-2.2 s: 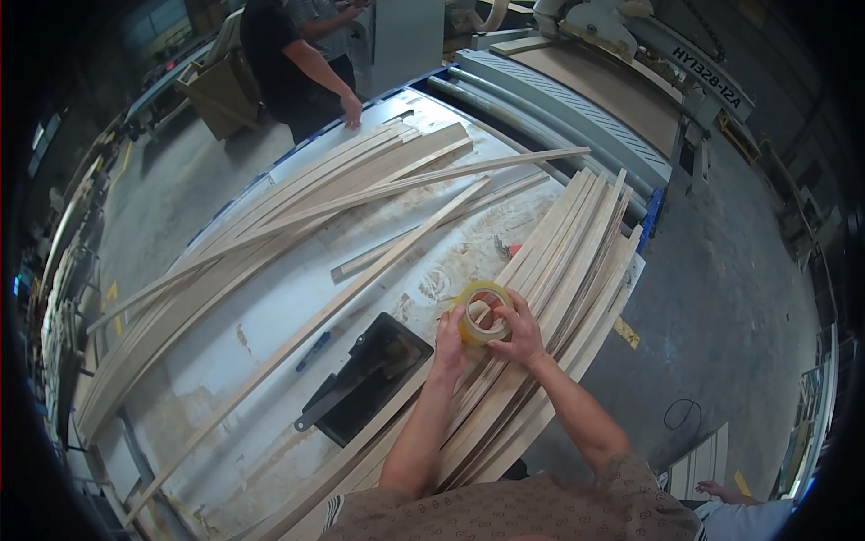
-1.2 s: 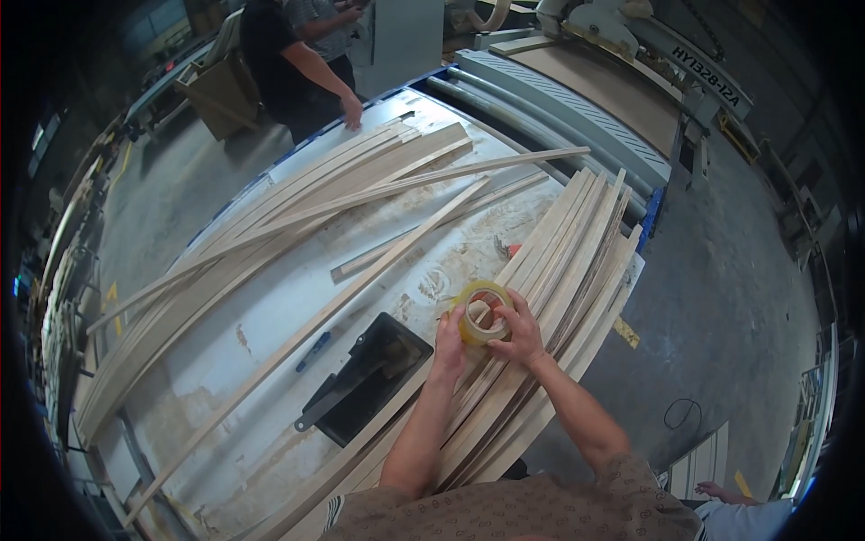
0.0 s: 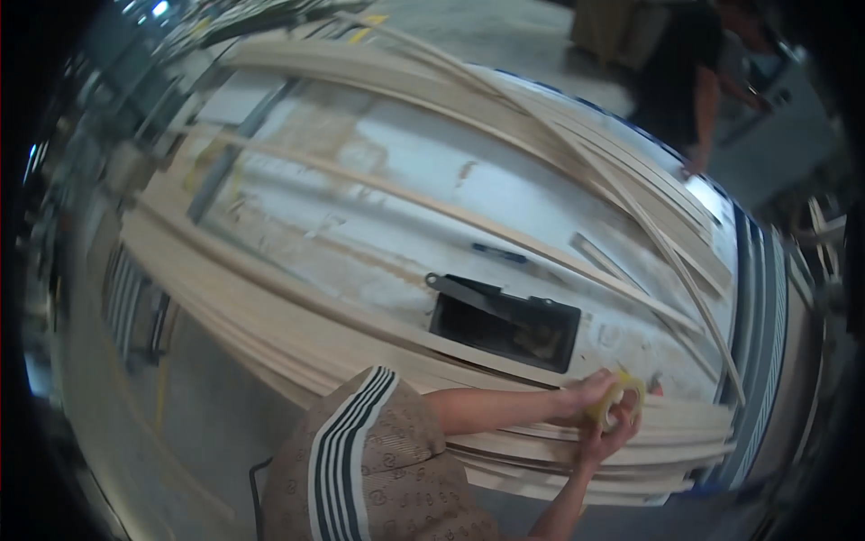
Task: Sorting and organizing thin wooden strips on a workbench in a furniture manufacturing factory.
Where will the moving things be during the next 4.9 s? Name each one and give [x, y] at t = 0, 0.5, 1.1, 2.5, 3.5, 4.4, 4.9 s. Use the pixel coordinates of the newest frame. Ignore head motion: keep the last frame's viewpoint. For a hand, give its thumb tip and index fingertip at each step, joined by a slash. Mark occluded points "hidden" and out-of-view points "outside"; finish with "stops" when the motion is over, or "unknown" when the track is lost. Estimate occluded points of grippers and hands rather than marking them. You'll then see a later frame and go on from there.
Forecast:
left hand: [617, 375]/[620, 383] [623, 376]/[622, 380] [609, 380]/[618, 389] [632, 391]/[637, 392] [611, 389]/[605, 375] stops
right hand: [598, 417]/[619, 409] [606, 415]/[625, 406] [580, 412]/[608, 406] [606, 418]/[629, 410] [581, 408]/[610, 402] stops

